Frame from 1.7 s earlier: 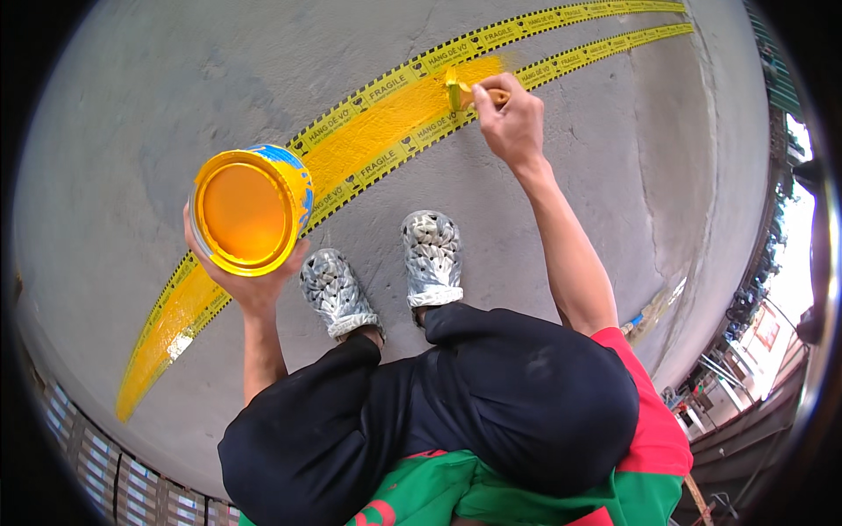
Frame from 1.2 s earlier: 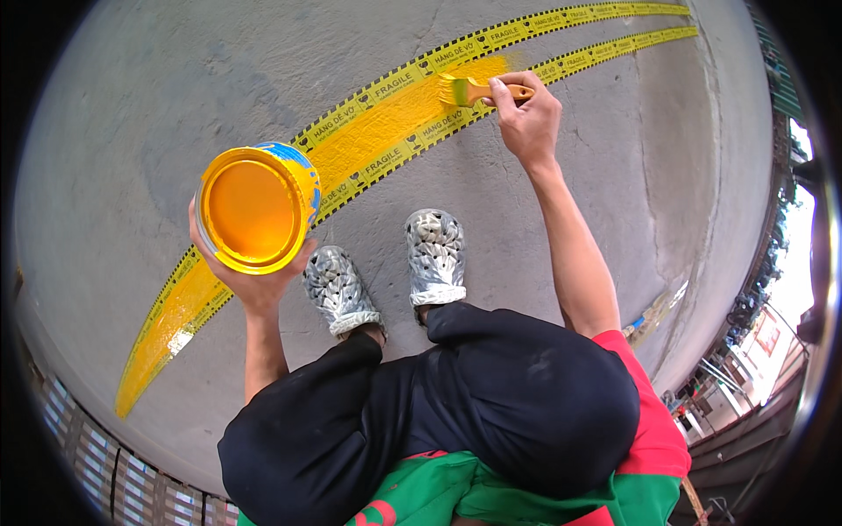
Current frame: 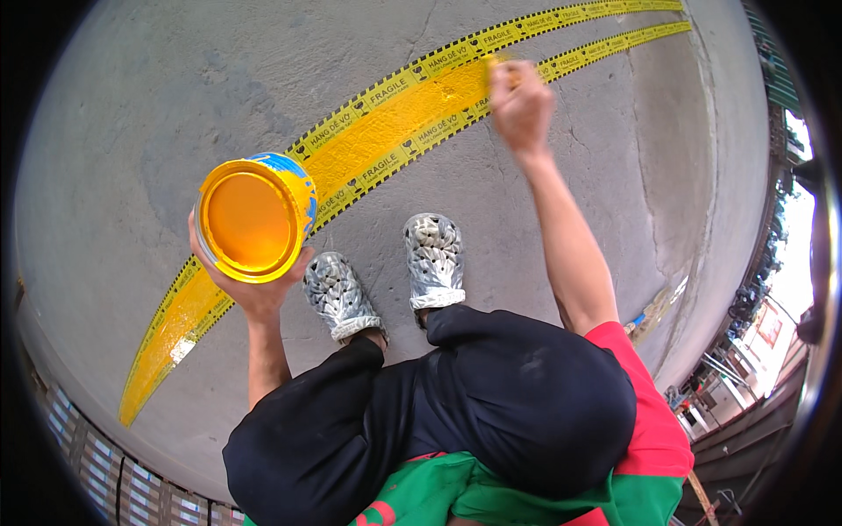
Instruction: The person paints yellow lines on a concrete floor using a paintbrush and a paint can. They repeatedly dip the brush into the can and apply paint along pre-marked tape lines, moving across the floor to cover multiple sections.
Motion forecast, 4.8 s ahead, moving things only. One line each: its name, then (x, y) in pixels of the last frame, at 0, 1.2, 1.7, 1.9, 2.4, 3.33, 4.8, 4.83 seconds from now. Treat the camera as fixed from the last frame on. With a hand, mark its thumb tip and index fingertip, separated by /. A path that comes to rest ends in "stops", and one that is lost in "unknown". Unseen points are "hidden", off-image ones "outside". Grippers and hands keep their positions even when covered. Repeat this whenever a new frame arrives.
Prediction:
open can of yellow paint: (254, 218) (262, 217) (263, 218) (262, 218) (262, 217) (240, 215) (461, 15) (471, 15)
paintbrush with orange handle: (499, 70) (463, 77) (465, 84) (470, 81) (472, 79) (403, 120) outside outside
left hand: (304, 245)/(198, 207) (321, 248)/(207, 205) (321, 250)/(208, 206) (316, 250)/(205, 205) (310, 245)/(207, 204) (294, 240)/(184, 200) (507, 93)/outside (512, 89)/outside
right hand: (495, 69)/(498, 75) (464, 76)/(471, 72) (465, 78)/(469, 72) (466, 79)/(472, 74) (470, 77)/(478, 72) (423, 128)/(420, 126) unknown

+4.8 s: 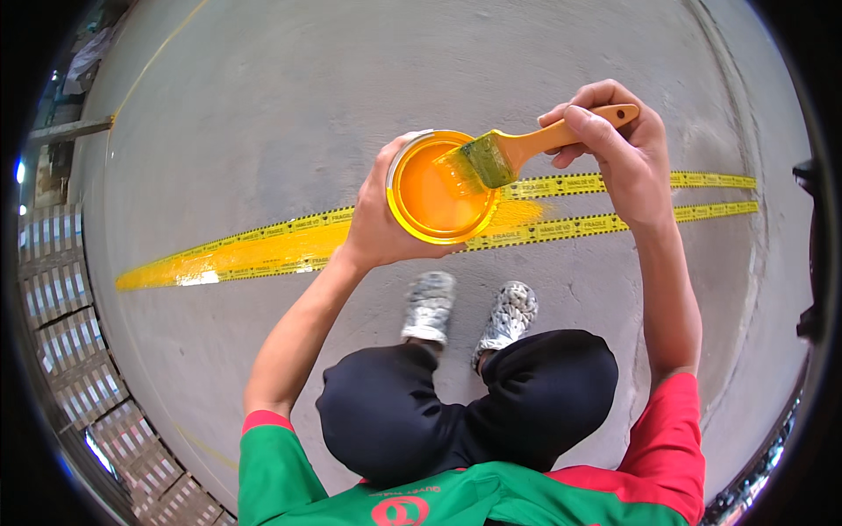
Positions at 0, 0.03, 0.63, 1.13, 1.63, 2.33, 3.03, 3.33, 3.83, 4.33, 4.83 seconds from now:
open can of yellow paint: (442, 187) (450, 187) (507, 213) (462, 221) (446, 212) (441, 207) (434, 203) (436, 201) (430, 201) (432, 201) (438, 204)
paintbrush with orange handle: (526, 146) (533, 149) (602, 224) (617, 208) (577, 218) (551, 216) (549, 214) (563, 213) (598, 214) (501, 222) (539, 208)
left hand: (460, 238)/(421, 138) (466, 237)/(430, 138) (510, 243)/(499, 177) (476, 256)/(447, 183) (465, 255)/(416, 176) (458, 248)/(417, 175) (457, 242)/(405, 170) (458, 240)/(406, 170) (450, 236)/(402, 171) (451, 236)/(406, 171) (455, 239)/(410, 171)
right hand: (571, 112)/(561, 108) (580, 118)/(569, 114) (636, 221)/(630, 219) (612, 213)/(614, 211) (591, 215)/(590, 215) (561, 214)/(561, 213) (558, 214)/(555, 212) (557, 227)/(559, 220) (590, 223)/(593, 216) (511, 225)/(508, 221) (535, 225)/(534, 220)

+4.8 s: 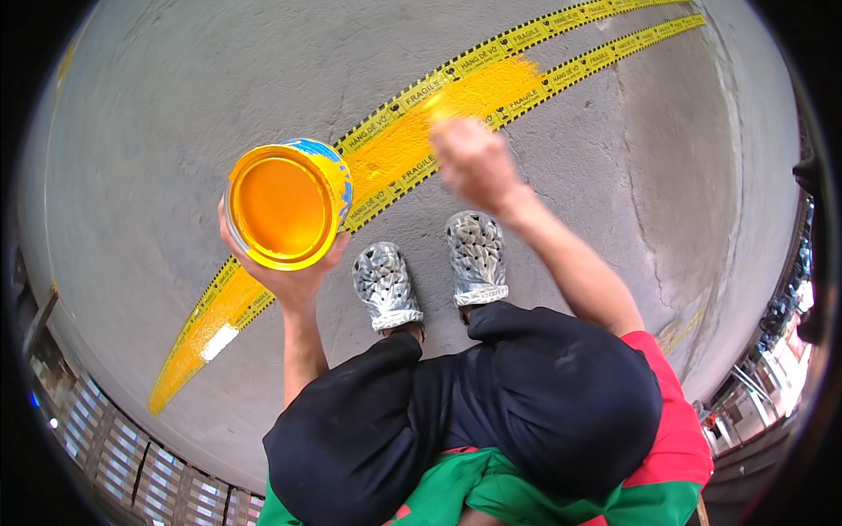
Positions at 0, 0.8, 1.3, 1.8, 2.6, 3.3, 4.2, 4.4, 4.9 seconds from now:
open can of yellow paint: (288, 205) (287, 206) (285, 209) (290, 204) (259, 212) (267, 205) (280, 175) (300, 152) (313, 45)
paintbrush with orange handle: (438, 116) (517, 104) (492, 93) (394, 179) (357, 182) (406, 173) (496, 108) (488, 95) (640, 25)
left hand: (339, 228)/(231, 196) (336, 226)/(234, 195) (339, 232)/(230, 199) (344, 228)/(234, 194) (315, 231)/(207, 208) (317, 224)/(216, 199) (328, 202)/(225, 158) (340, 177)/(240, 132) (368, 84)/(239, 33)
right hand: (444, 139)/(440, 133) (531, 95)/(527, 93) (508, 88)/(503, 80) (414, 176)/(409, 167) (358, 182)/(357, 178) (424, 164)/(418, 156) (506, 94)/(498, 93) (509, 81)/(499, 82) (632, 25)/(627, 25)

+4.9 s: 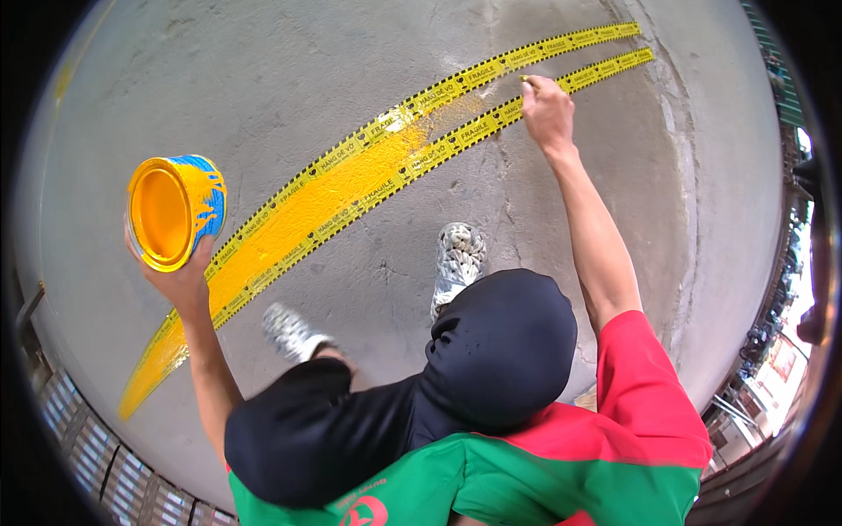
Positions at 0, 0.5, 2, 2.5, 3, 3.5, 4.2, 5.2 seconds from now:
open can of yellow paint: (174, 212) (264, 167) (336, 181) (333, 184) stops
paintbrush with orange handle: (528, 83) (389, 186) (536, 73) (522, 78) (513, 83) (520, 79) (542, 66) (576, 74)
left hand: (204, 233)/(139, 207) (299, 193)/(215, 141) (371, 215)/(302, 150) (368, 219)/(296, 154) (368, 221)/(296, 156) unknown
right hand: (514, 85)/(513, 86) (395, 184)/(392, 176) (535, 78)/(533, 74) (532, 69)/(530, 65) (528, 69)/(525, 67) (530, 70)/(528, 69) (549, 64)/(547, 63) (571, 73)/(572, 71)

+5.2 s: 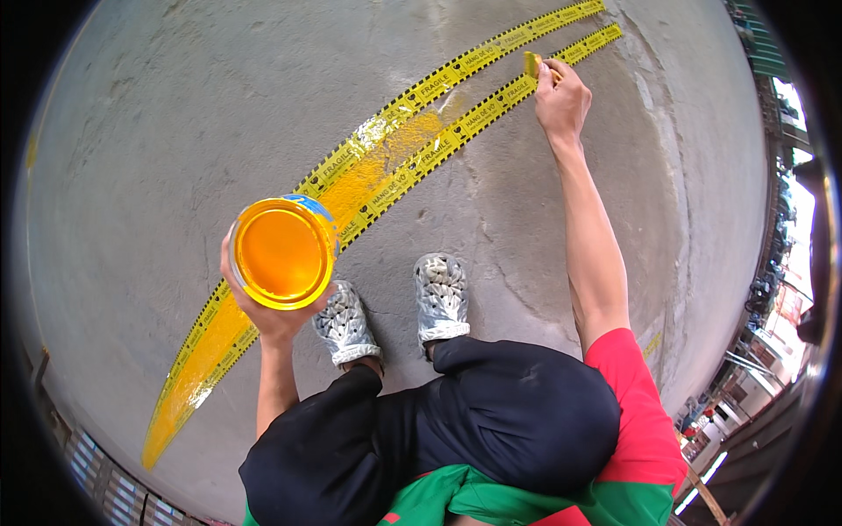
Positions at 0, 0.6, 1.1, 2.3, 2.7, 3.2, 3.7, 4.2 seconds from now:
open can of yellow paint: (283, 252) (295, 249) (293, 254) (323, 220) (301, 241) (262, 250) (254, 252) (255, 250)
paintbrush with orange handle: (541, 68) (516, 96) (479, 101) (450, 149) (441, 134) (404, 165) (378, 179) (412, 150)
left hand: (331, 278)/(237, 231) (340, 278)/(248, 225) (343, 283)/(247, 228) (359, 241)/(284, 196) (345, 262)/(260, 221) (308, 267)/(218, 241) (304, 270)/(209, 243) (304, 268)/(210, 242)
right hand: (535, 68)/(536, 66) (516, 94)/(513, 90) (511, 86)/(508, 86) (501, 129)/(492, 119) (451, 134)/(451, 126) (414, 160)/(412, 158) (391, 173)/(389, 169) (415, 146)/(417, 145)

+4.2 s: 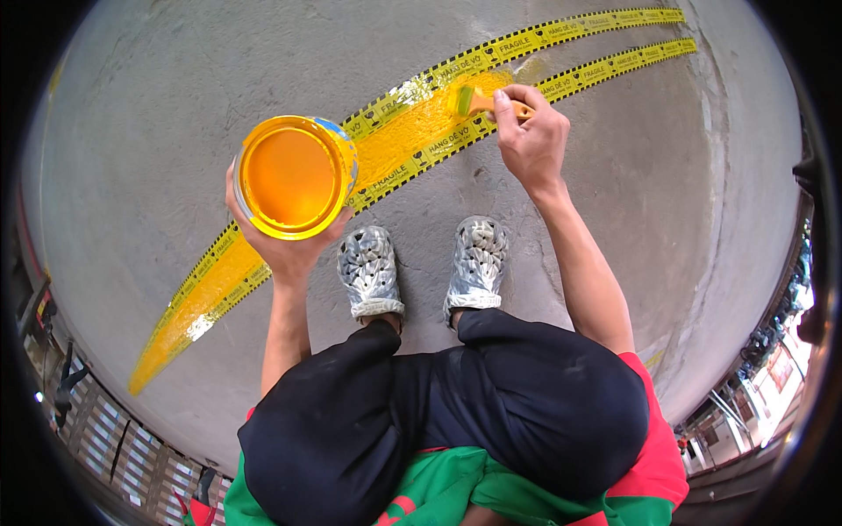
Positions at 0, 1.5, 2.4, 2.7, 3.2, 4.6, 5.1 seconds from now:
open can of yellow paint: (295, 178) (270, 170) (284, 171) (280, 175) (295, 173) (434, 113) (481, 93)
paintbrush with orange handle: (487, 104) (431, 139) (466, 125) (521, 79) (527, 93) (506, 54) (567, 32)
left hand: (347, 207)/(243, 162) (328, 195)/(220, 159) (336, 196)/(232, 156) (329, 198)/(233, 160) (337, 199)/(246, 154) (464, 160)/(383, 72) (513, 133)/(438, 36)
right hand: (492, 100)/(492, 100) (456, 126)/(453, 124) (474, 120)/(473, 116) (515, 83)/(513, 82) (531, 94)/(531, 91) (564, 25)/(560, 1) (626, 13)/outside

